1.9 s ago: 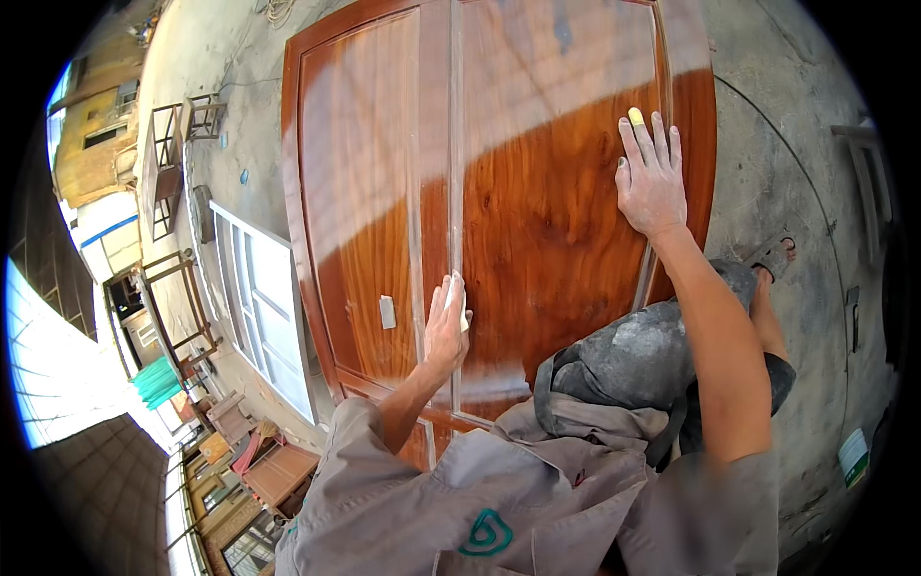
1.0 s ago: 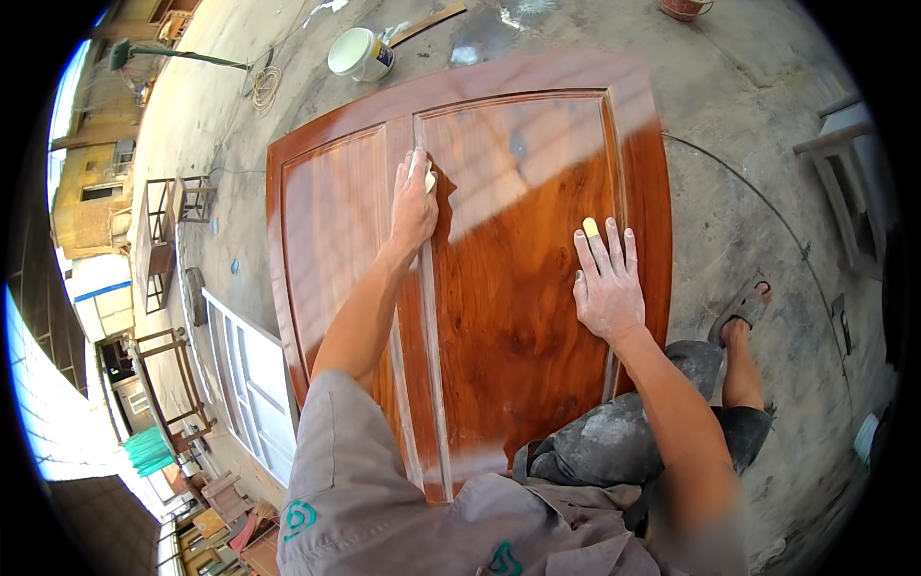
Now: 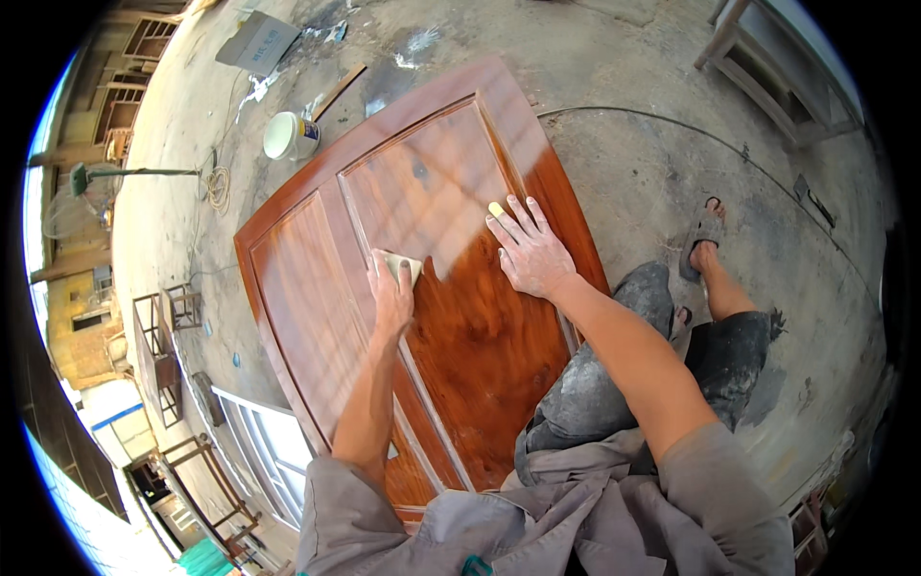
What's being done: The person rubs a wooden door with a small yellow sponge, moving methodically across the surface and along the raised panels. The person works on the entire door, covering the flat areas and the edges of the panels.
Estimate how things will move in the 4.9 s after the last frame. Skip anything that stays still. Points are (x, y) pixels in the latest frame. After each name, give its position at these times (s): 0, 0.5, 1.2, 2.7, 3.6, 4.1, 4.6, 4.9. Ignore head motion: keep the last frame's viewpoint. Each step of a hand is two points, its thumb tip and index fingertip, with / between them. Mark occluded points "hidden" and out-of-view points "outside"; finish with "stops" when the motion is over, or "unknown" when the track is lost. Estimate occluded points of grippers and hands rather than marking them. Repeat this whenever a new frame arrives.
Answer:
small pale yellow sanding sponge: (404, 268) (531, 352) (549, 361) (566, 288) (567, 303) (541, 222) (504, 133) (492, 117)
left hand: (403, 266)/(374, 251) (514, 341)/(509, 323) (533, 343)/(545, 344) (400, 255)/(376, 243) unknown
right hand: (504, 251)/(492, 218) (541, 341)/(550, 310) (536, 403)/(542, 338) (586, 315)/(567, 271) (588, 316)/(566, 276) (564, 237)/(542, 195) (525, 146)/(506, 113) (513, 121)/(488, 93)

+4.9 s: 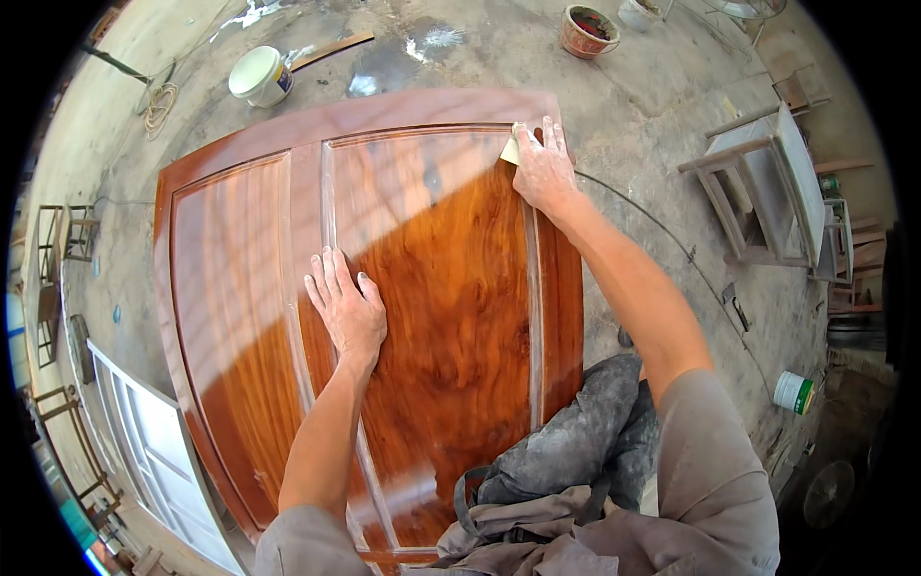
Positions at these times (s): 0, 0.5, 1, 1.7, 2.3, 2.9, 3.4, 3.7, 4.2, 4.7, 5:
small pale yellow sanding sponge: (512, 148) (526, 288) (518, 198) (525, 351) (524, 312) (526, 299) (517, 206) (518, 195) (508, 189) (523, 348) (528, 335)
right hand: (532, 162)/(522, 124) (538, 313)/(533, 266) (529, 215)/(523, 177) (536, 373)/(536, 328) (537, 334)/(536, 291) (539, 319)/(536, 274) (535, 229)/(528, 187) (537, 213)/(526, 172) (526, 210)/(517, 170) (532, 371)/(533, 326) (537, 361)/(537, 314)

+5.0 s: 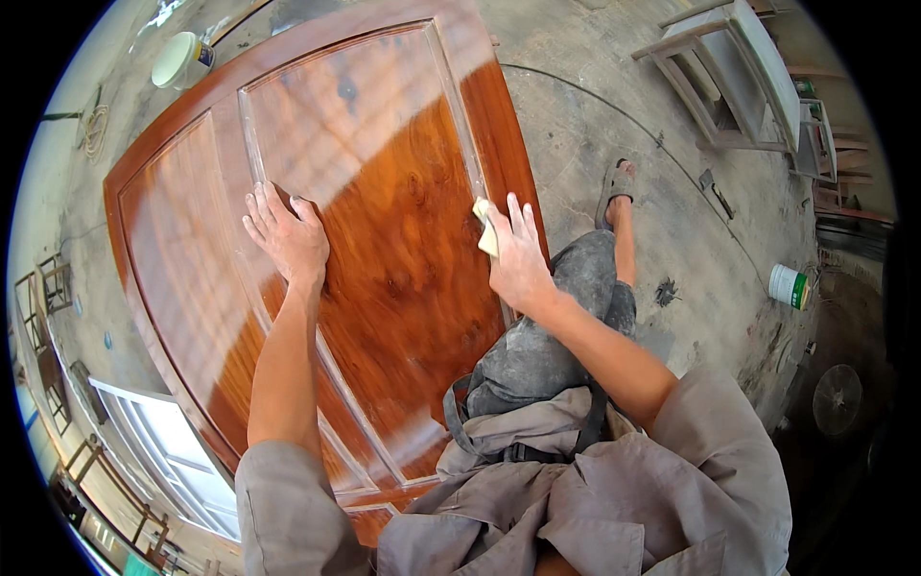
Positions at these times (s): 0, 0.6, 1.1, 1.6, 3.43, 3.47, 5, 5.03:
small pale yellow sanding sponge: (486, 228) (497, 267) (490, 227) (473, 180) (430, 44) (420, 47) (315, 79) (300, 82)
right hand: (502, 255)/(491, 203) (510, 290)/(503, 245) (504, 248)/(498, 196) (493, 200)/(476, 154) (461, 37)/(403, 33) (453, 39)/(395, 36) (319, 68)/(281, 83) (308, 70)/(270, 87)

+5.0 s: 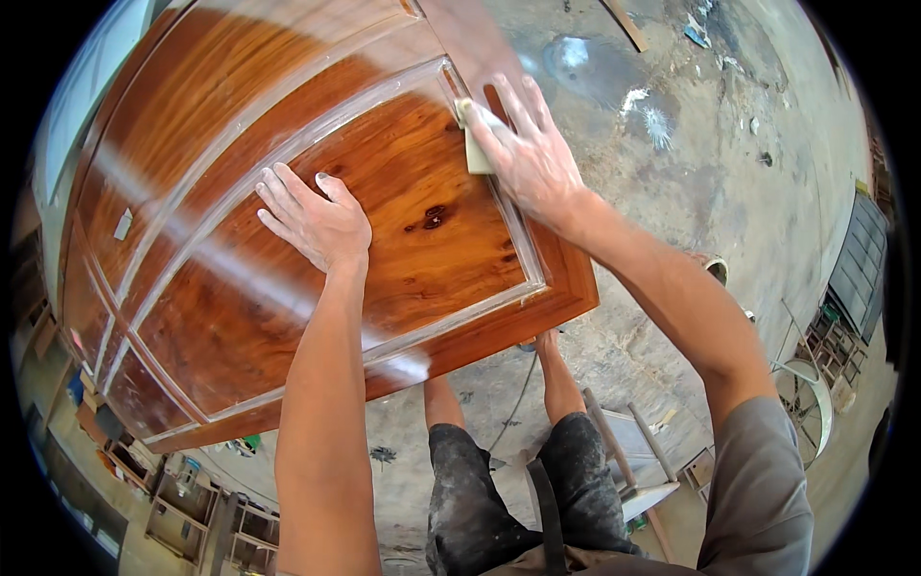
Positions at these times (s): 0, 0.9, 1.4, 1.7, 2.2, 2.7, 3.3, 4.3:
small pale yellow sanding sponge: (475, 141) (490, 201) (524, 281) (503, 229) (521, 299) (520, 286) (486, 190) (461, 128)
right hand: (494, 145)/(468, 102) (515, 242)/(501, 183) (536, 290)/(517, 238) (528, 264)/(509, 212) (536, 322)/(522, 273) (535, 305)/(516, 257) (514, 225)/(491, 166) (484, 155)/(464, 103)

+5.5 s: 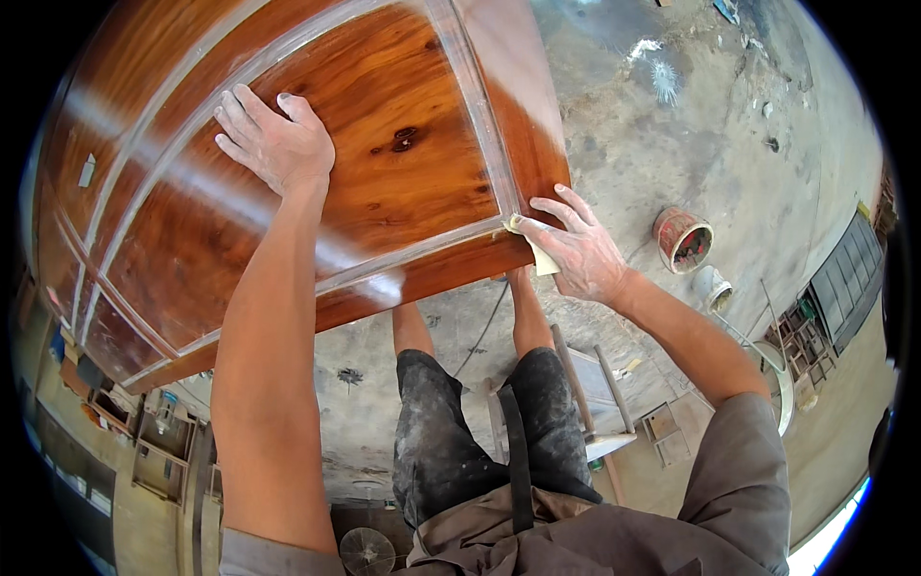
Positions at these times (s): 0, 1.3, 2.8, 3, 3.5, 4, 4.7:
small pale yellow sanding sponge: (535, 248) (509, 246) (477, 124) (436, 23) (521, 76) outside outside
left hand: (288, 95)/(239, 87) (287, 91)/(237, 84) (286, 104)/(240, 89) (287, 102)/(241, 88) (287, 106)/(242, 90) (298, 117)/(246, 96) (231, 113)/(202, 145)
right hand: (550, 255)/(523, 218) (524, 255)/(486, 229) (499, 150)/(481, 87) (463, 63)/(441, 0) (552, 106)/(511, 30) outside outside

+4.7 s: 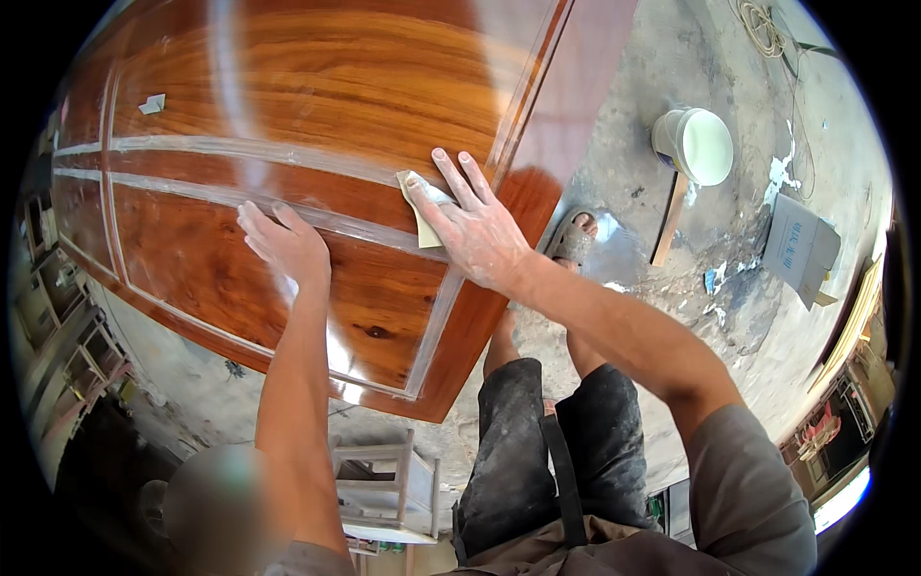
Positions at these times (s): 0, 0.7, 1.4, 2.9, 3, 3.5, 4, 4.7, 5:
small pale yellow sanding sponge: (422, 210) (506, 102) (466, 176) (445, 290) (451, 286) (438, 279) (431, 197) (444, 176) (443, 186)
left hand: (287, 204)/(253, 200) (258, 203)/(234, 217) (272, 181)/(241, 197) (436, 247)/(473, 253) (439, 251)/(478, 251) (432, 259)/(479, 230) (411, 180)/(472, 171) (424, 173)/(483, 172) (427, 174)/(487, 174)
right hand: (457, 234)/(421, 182) (503, 153)/(530, 91) (459, 208)/(494, 162) (483, 302)/(476, 290) (468, 304)/(461, 301) (467, 276)/(467, 289) (653, 244)/(684, 237) (663, 251)/(689, 241) (663, 252)/(688, 242)

